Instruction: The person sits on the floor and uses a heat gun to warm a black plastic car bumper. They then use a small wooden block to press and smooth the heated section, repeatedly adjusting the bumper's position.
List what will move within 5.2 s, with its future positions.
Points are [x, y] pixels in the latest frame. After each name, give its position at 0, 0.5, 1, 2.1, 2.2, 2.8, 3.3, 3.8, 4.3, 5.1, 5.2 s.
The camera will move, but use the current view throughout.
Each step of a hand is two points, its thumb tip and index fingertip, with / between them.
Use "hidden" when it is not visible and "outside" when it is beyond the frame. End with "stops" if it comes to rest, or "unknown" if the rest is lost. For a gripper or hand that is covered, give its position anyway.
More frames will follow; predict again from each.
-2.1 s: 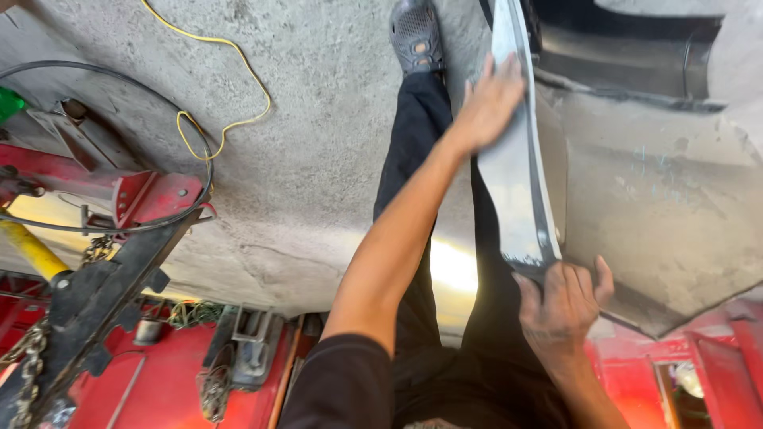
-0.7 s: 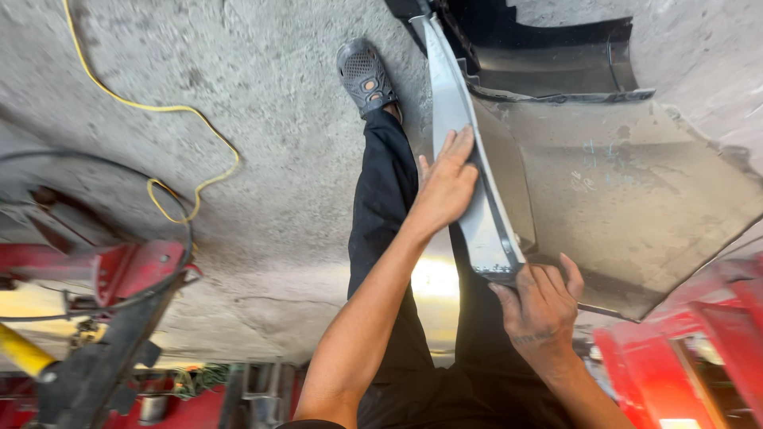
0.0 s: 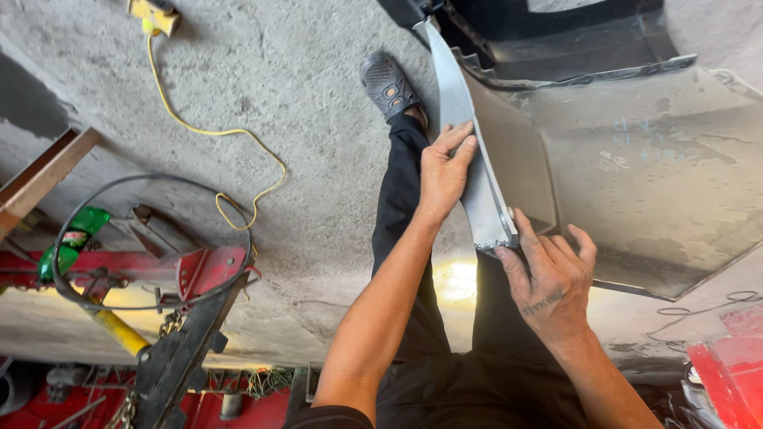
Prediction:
black and silver car bumper: [572, 131] [536, 138] [538, 162] [529, 126] [467, 64] [412, 52] [420, 42] [483, 27] [584, 2] outside outside
left hand: [474, 139]/[477, 121] [481, 144]/[483, 118] [505, 211]/[502, 175] [508, 212]/[496, 196] [501, 218]/[492, 184] [384, 259]/[376, 240] [341, 262]/[340, 240] [360, 286]/[361, 265] [364, 306]/[364, 285] [211, 239]/[223, 228] [122, 218]/[131, 201]
right hand: [498, 250]/[518, 211] [508, 245]/[521, 221] [513, 240]/[524, 214] [521, 237]/[515, 216] [512, 220]/[505, 192] [514, 232]/[496, 195] [530, 224]/[515, 199] [600, 212]/[586, 184] [686, 210]/[668, 179] [644, 203]/[665, 139] [555, 214]/[555, 153]

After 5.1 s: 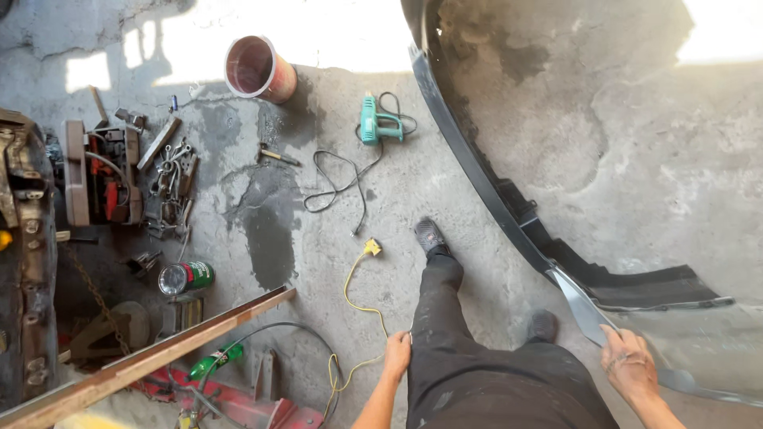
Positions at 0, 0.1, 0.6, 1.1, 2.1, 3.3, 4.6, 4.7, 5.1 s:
black and silver car bumper: [542, 250] [535, 248] [476, 151] [476, 151] [444, 44] [440, 61] [417, 71] [419, 68] [429, 70]
left hand: [414, 326]/[415, 327] [397, 303]/[396, 301] [424, 271]/[443, 244] [449, 196]/[450, 198] outside [409, 12]/[406, 3] outside outside [423, 19]/[414, 4]
right hand: [600, 335]/[596, 310] [564, 328]/[558, 305] [477, 234]/[474, 224] [504, 140]/[497, 145] [436, 19]/[428, 1] [420, 2]/outside [418, 8]/[416, 2] [420, 9]/[417, 13] [426, 16]/[422, 13]

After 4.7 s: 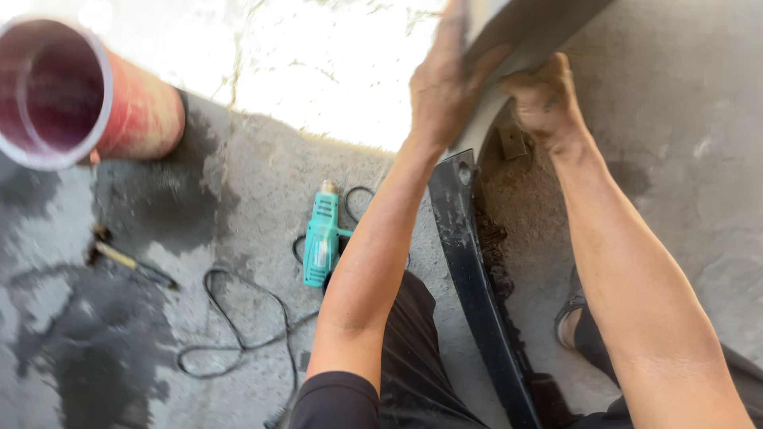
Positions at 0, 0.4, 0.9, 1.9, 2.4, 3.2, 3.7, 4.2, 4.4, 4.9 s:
black and silver car bumper: [459, 209] [470, 203] [469, 207] [513, 196] [593, 213] [471, 212] stops
teal heat gun: [323, 236] [323, 236] [323, 236] [323, 236] [323, 236] [323, 236] [323, 236] [320, 240] [309, 243] [235, 190]
left hand: [520, 29]/outside [475, 83]/[461, 43] [455, 110]/[454, 86] [542, 25]/outside [552, 9]/outside [331, 154]/[310, 126] [354, 263]/[343, 272] [339, 247]/[338, 256] [316, 252]/[315, 255] [232, 246]/[235, 216]
right hand: [482, 66]/[473, 72] [487, 81]/[477, 69] [531, 88]/[520, 79] [499, 87]/[496, 59] [501, 72]/[504, 47] [511, 112]/[498, 94] [494, 186]/[488, 166] [566, 196]/[561, 172] [543, 265]/[529, 235] [499, 374]/[485, 342]

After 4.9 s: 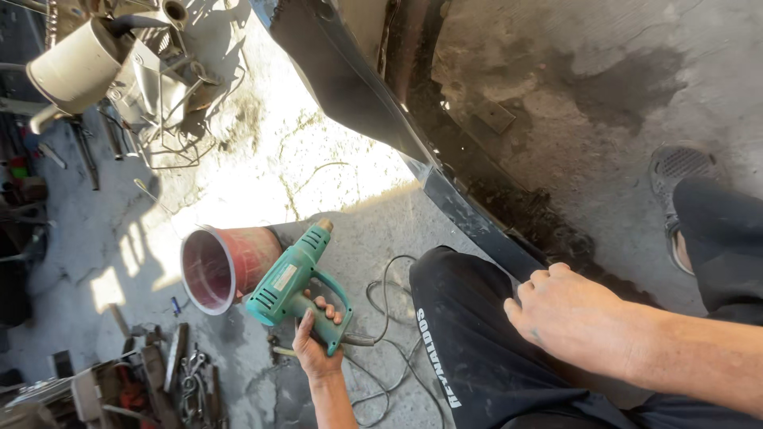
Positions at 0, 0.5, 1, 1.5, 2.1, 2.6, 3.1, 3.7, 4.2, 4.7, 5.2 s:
teal heat gun: [293, 276] [312, 262] [319, 254] [310, 247] [309, 242] [427, 229] [346, 209] [447, 243] [411, 260] [390, 270] [376, 276]
left hand: [310, 313]/[308, 292] [315, 324]/[324, 280] [318, 328]/[329, 289] [303, 327]/[315, 272] [325, 327]/[326, 276] [428, 312]/[411, 272] [359, 279]/[368, 239] [499, 245]/[491, 224] [447, 333]/[435, 322] outside outside
right hand: [534, 326]/[514, 303] [545, 341]/[509, 304] [551, 336]/[519, 301] [557, 349]/[529, 312] [559, 301]/[527, 267] [557, 264]/[525, 230] [562, 258]/[532, 223] [485, 280]/[451, 235] unknown

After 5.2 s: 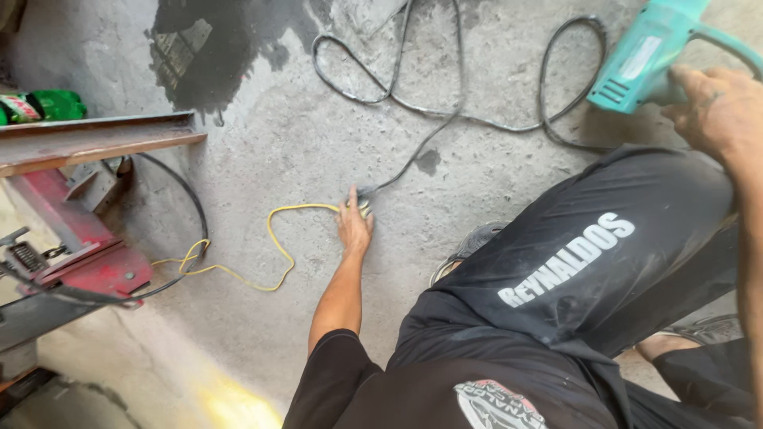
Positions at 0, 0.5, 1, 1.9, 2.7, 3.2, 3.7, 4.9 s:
teal heat gun: [653, 54] [651, 83] [651, 83] [677, 51] outside outside outside outside
yellow extension cord with socket: [361, 209] [433, 192] [428, 170] [335, 208] hidden hidden hidden hidden
left hand: [374, 215]/[353, 179] [452, 201]/[418, 146] [416, 156]/[418, 141] [334, 194]/[309, 178] [596, 102]/[610, 72] [692, 164]/[737, 150] [691, 151]/[716, 107] [732, 150]/[744, 115]
right hand: [648, 99]/[668, 66] [450, 168]/[443, 152] [468, 181]/[468, 166] [668, 100]/[684, 70] outside outside outside outside

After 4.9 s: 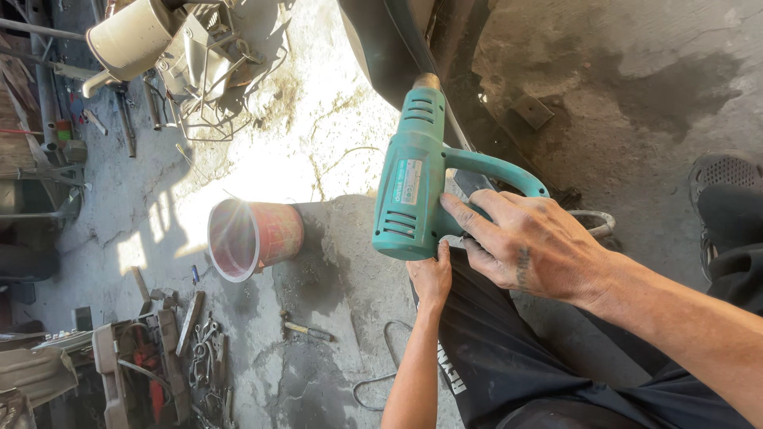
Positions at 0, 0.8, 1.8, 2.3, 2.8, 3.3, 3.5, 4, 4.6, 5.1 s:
teal heat gun: [414, 176] [421, 176] [415, 181] [481, 150] [536, 70] [535, 73] [521, 107] [447, 167] [436, 187] [424, 179]
left hand: [446, 243]/[432, 235] [450, 239]/[440, 233] [444, 242]/[435, 241] [446, 238]/[433, 227] [449, 233]/[436, 223] [449, 235]/[436, 225] [449, 235]/[436, 225] [445, 239]/[433, 229] [438, 246]/[431, 230] [434, 263]/[439, 250]
right hand: [469, 248]/[447, 195] [477, 253]/[454, 197] [470, 252]/[447, 204] [537, 211]/[522, 166] [588, 162]/[559, 134] [588, 166]/[564, 147] [556, 183]/[549, 167] [506, 228]/[480, 182] [500, 245]/[471, 201] [479, 255]/[463, 208]

